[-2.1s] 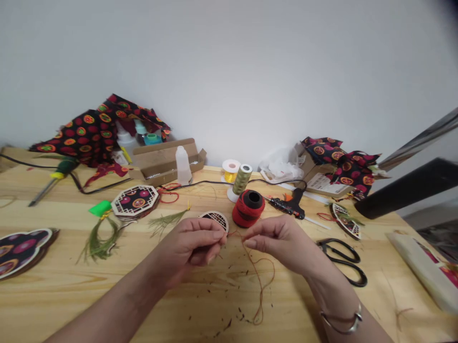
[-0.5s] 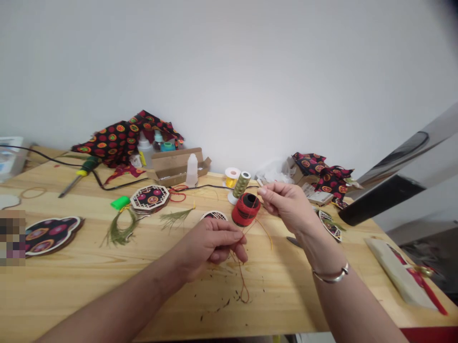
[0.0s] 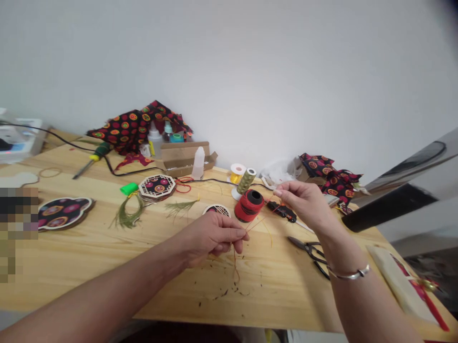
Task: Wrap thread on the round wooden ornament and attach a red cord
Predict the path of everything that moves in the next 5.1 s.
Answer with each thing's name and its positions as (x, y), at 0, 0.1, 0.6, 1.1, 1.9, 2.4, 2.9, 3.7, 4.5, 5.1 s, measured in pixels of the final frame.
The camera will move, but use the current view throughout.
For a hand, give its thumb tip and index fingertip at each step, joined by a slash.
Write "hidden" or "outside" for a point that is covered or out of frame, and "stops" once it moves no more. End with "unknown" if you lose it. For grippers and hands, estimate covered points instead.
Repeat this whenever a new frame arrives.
thin red cord: (240, 240) (239, 241) (238, 241) (239, 228) (238, 242) (243, 248) (244, 243) (261, 250) (251, 252) (256, 255)
left hand: (249, 233)/(247, 242) (249, 234)/(247, 243) (247, 236)/(244, 246) (240, 221)/(235, 232) (240, 223)/(241, 230) (245, 234)/(245, 252) (242, 238)/(234, 257) (258, 251)/(266, 233) (242, 253)/(248, 262) (241, 256)/(253, 234)
right hand: (274, 191)/(276, 198) (275, 192)/(277, 199) (281, 192)/(281, 199) (281, 235)/(282, 242) (260, 233)/(253, 238) (262, 235)/(257, 219) (256, 242)/(255, 252) (264, 254)/(266, 273) (266, 246)/(263, 254) (271, 251)/(269, 260)

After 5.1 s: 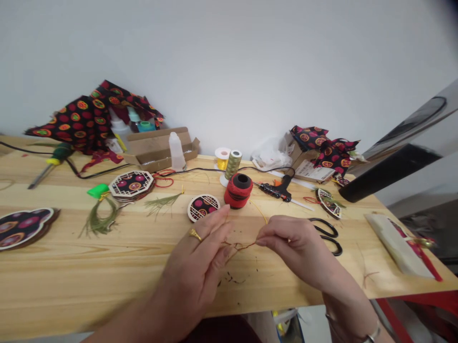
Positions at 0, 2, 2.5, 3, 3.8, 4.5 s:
black-handled scissors: (323, 233) hidden hidden hidden (302, 238) (302, 238)
thin red cord: (242, 246) (217, 248) (226, 240) (230, 242) (213, 240) (211, 241)
left hand: (224, 250)/(237, 223) (218, 233)/(224, 239) (227, 243)/(235, 252) (226, 242)/(233, 249) (203, 233)/(210, 239) (188, 224)/(189, 231)

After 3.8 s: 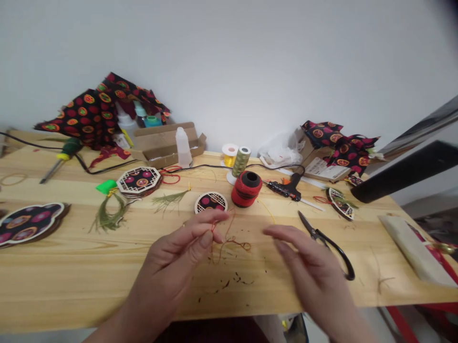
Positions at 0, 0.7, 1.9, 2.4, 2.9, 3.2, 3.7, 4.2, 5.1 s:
black-handled scissors: (322, 240) (322, 240) (322, 240) (322, 240) (321, 246) (322, 246) (299, 261) (258, 288) (265, 283)
thin red cord: (223, 242) (221, 243) (244, 252) (243, 244) (244, 243) (244, 243) (238, 243) (237, 241) (241, 242)
left hand: (213, 234)/(221, 240) (198, 225)/(199, 232) (242, 254)/(243, 269) (236, 247)/(240, 254) (239, 244)/(240, 251) (235, 243)/(238, 251) (232, 241)/(238, 247) (232, 244)/(240, 248) (236, 244)/(245, 241)
right hand: (283, 244)/(270, 233) (236, 252)/(233, 263) (250, 251)/(248, 265) (304, 234)/(300, 225) (328, 256)/(326, 250) (331, 259)/(327, 250) unknown

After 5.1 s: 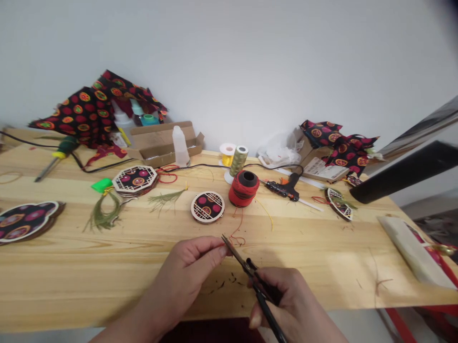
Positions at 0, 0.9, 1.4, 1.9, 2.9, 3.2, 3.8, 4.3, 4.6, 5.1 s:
black-handled scissors: (258, 284) (258, 282) (247, 308) (316, 244) (311, 243) stops
thin red cord: (236, 242) (235, 241) (231, 246) (231, 246) (229, 244) (234, 247) (226, 245) stops
left hand: (231, 244)/(240, 241) (228, 243)/(234, 246) (218, 231)/(218, 233) (216, 233)/(218, 234) (217, 237)/(220, 241) (216, 237)/(219, 239) (223, 239)/(223, 246) (222, 238)/(224, 240) (222, 239)/(224, 245) (224, 239)/(225, 246)
right hand: (252, 310)/(250, 317) (251, 307)/(250, 317) outside (310, 247)/(318, 251) (228, 274)/(227, 279) (243, 258)/(238, 269) (229, 255)/(231, 264) (224, 257)/(226, 267) stops

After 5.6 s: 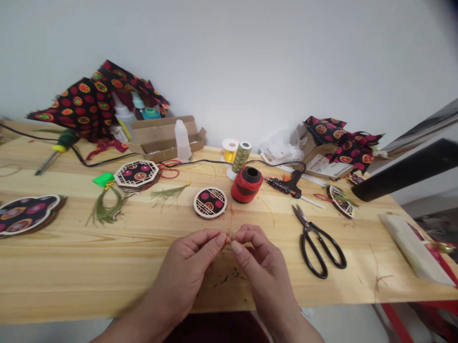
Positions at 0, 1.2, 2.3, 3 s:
thin red cord: (230, 239) (247, 240) (237, 261) (235, 254)
left hand: (229, 236)/(232, 245) (224, 238)/(233, 238) (245, 264)/(242, 281) (241, 259)/(235, 284)
right hand: (232, 244)/(232, 245) (272, 223)/(274, 237) (237, 331)/(241, 335) outside/(232, 342)

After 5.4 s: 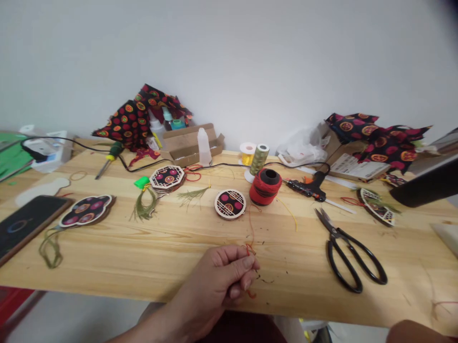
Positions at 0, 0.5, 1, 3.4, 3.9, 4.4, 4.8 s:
thin red cord: (250, 253) (253, 254) (249, 252) (242, 261) (244, 263) (253, 268) (251, 240)

